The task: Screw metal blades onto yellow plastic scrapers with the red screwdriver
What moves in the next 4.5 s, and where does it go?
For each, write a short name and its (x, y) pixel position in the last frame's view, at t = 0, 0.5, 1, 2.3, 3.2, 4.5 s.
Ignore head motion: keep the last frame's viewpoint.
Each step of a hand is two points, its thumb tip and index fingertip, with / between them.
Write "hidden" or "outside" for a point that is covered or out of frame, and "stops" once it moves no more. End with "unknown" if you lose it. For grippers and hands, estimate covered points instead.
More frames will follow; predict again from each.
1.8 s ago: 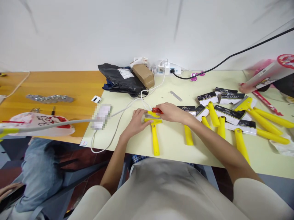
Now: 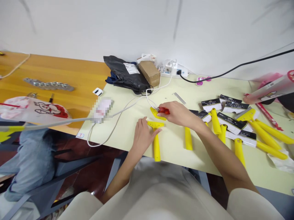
red screwdriver: (164, 111) (166, 108) (175, 101) (174, 100) (172, 101) (188, 85)
yellow plastic scraper: (157, 143) (146, 130) (156, 119) (154, 123) (154, 123) (146, 113)
yellow blade clamp plate: (157, 115) (166, 117) (173, 102) (165, 103) (162, 104) (148, 93)
left hand: (159, 127)/(149, 115) (157, 123)/(156, 117) (169, 110)/(169, 110) (166, 112)/(167, 114) (164, 109)/(165, 112) (152, 99)/(149, 102)
right hand: (159, 114)/(163, 115) (162, 113)/(167, 114) (170, 105)/(177, 106) (166, 104)/(175, 106) (164, 104)/(174, 106) (181, 87)/(185, 86)

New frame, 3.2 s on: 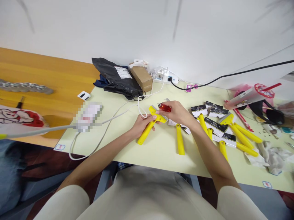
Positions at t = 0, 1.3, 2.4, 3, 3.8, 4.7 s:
red screwdriver: (165, 108) (181, 94) (188, 93) (183, 95) (180, 99) (226, 89)
yellow plastic scraper: (147, 130) (139, 120) (142, 122) stops
yellow blade clamp plate: (158, 115) (143, 102) (145, 104) (147, 106) (148, 107) (155, 109)
metal scraper blade: hidden hidden hidden hidden (149, 105) (156, 108)
left hand: (157, 116)/(158, 118) (145, 105)/(142, 108) (147, 107)/(146, 109) (149, 108)/(148, 109) (149, 109)/(148, 111) (155, 112)/(155, 113)
right hand: (157, 111)/(167, 113) (175, 97)/(178, 95) (185, 95)/(187, 90) (178, 98)/(181, 92) (172, 107)/(179, 89) (215, 96)/(235, 79)

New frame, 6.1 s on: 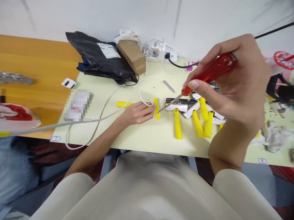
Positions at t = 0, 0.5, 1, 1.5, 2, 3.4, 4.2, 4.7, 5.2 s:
red screwdriver: (202, 76) (196, 80) (200, 78) (192, 80) (191, 75) (157, 81) (185, 80) (175, 111) (162, 97)
yellow plastic scraper: (136, 107) (135, 107) (135, 106) (135, 106) (137, 109) (137, 113) (149, 115) (134, 117) (130, 112)
yellow blade clamp plate: (157, 109) (157, 109) (156, 109) (157, 109) (158, 112) (148, 98) (159, 114) (162, 133) (158, 126)
metal scraper blade: hidden hidden hidden hidden hidden (150, 95) (161, 116) (168, 134) (163, 127)
left hand: (152, 114)/(152, 114) (151, 113)/(154, 115) (150, 113)/(154, 114) (150, 112)/(154, 114) (154, 116)/(156, 116) (147, 98)/(141, 97) (155, 118)/(155, 114) (157, 132)/(156, 139) (152, 127)/(150, 133)
right hand: (187, 89)/(199, 64) (182, 95)/(192, 65) (184, 94)/(195, 63) (178, 91)/(184, 72) (175, 86)/(191, 53) (156, 86)/(157, 84) (169, 87)/(169, 89) (167, 120)/(172, 121) (158, 119)/(157, 108)

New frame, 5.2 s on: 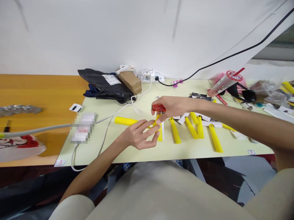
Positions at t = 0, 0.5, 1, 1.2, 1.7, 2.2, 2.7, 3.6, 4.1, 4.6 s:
red screwdriver: (159, 108) (158, 107) (160, 107) (163, 104) (168, 95) (163, 93) (175, 69) (155, 91) (151, 101) (148, 98)
yellow plastic scraper: (136, 123) (137, 123) (139, 121) (143, 121) (146, 115) (143, 116) (125, 110) (134, 115) (140, 119) (138, 119)
yellow blade clamp plate: (159, 131) (158, 129) (159, 130) (158, 128) (147, 102) (143, 101) (121, 94) (135, 101) (140, 104) (137, 103)
metal scraper blade: (163, 131) (162, 131) (163, 132) (162, 129) (148, 98) (144, 97) (120, 91) (136, 98) (140, 101) (137, 100)
left hand: (155, 133)/(153, 138) (152, 134)/(152, 138) (153, 133)/(157, 137) (154, 127)/(160, 117) (149, 105)/(141, 103) (145, 102)/(137, 103) (123, 96)/(116, 99) (136, 102)/(130, 103) (143, 106)/(137, 106) (141, 106)/(134, 105)
right hand: (159, 124)/(156, 117) (157, 124)/(157, 120) (156, 122)/(159, 119) (158, 120)/(161, 118) (159, 101)/(161, 104) (157, 96)/(161, 98) (170, 56)/(167, 76) (151, 94)/(152, 95) (147, 105)/(146, 104) (144, 105)/(147, 103)

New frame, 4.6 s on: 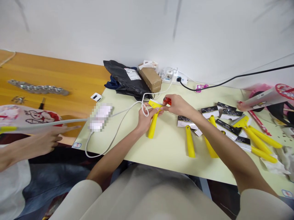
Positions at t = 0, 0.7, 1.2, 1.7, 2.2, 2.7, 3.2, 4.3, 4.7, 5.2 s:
red screwdriver: (168, 101) (219, 90) (186, 124) (190, 135) (208, 150) (191, 119) (167, 100) (205, 97) (205, 96) (203, 95)
yellow plastic scraper: (153, 122) (155, 125) (155, 134) (160, 134) (181, 134) (183, 136) (163, 129) (161, 130) stops
yellow blade clamp plate: (156, 105) (163, 111) (167, 117) (170, 120) (193, 134) (179, 123) (165, 110) (169, 115) stops
metal scraper blade: (156, 101) (165, 108) (169, 113) (173, 117) hidden hidden hidden (170, 112) stops
left hand: (159, 109)/(151, 106) (164, 112)/(157, 109) (168, 119)/(166, 115) (173, 126)/(172, 120) (195, 132)/(192, 132) (183, 119)/(182, 123) (169, 115)/(167, 115) (168, 117)/(168, 117) (168, 117)/(165, 117) (168, 118)/(162, 117)
right hand: (162, 108)/(165, 107) (195, 87)/(196, 95) (184, 123)/(170, 125) (184, 128)/(175, 128) (204, 138)/(192, 141) (191, 123)/(188, 125) (163, 109)/(167, 108) (214, 70)/(196, 99) (212, 74)/(194, 98) (209, 70)/(193, 97)

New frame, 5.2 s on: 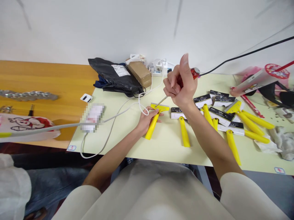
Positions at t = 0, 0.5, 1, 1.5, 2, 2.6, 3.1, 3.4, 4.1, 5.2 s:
red screwdriver: (184, 80) (181, 79) (180, 79) (163, 83) (166, 84) (171, 85) (168, 90) (169, 91) (163, 90) (159, 83)
yellow blade clamp plate: (160, 108) (160, 108) (160, 108) (159, 109) (159, 108) (157, 108) (158, 108) (157, 108) (154, 107) (152, 105)
metal scraper blade: (160, 105) (160, 105) (160, 105) (159, 106) (159, 105) (158, 105) (159, 105) (158, 105) (155, 104) (153, 102)
left hand: (160, 110)/(154, 111) (160, 110)/(155, 109) (159, 111)/(154, 110) (159, 110)/(153, 110) (159, 109)/(153, 109) (158, 110)/(152, 109) (158, 110)/(152, 109) (158, 110)/(151, 109) (155, 109)/(148, 108) (153, 107)/(147, 107)
right hand: (184, 50)/(176, 84) (179, 56)/(173, 85) (173, 58)/(172, 79) (157, 90)/(157, 71) (164, 91)/(162, 71) (164, 95)/(162, 77) (163, 100)/(161, 86) (162, 102)/(163, 88) (155, 102)/(156, 88) (154, 93)/(153, 75)

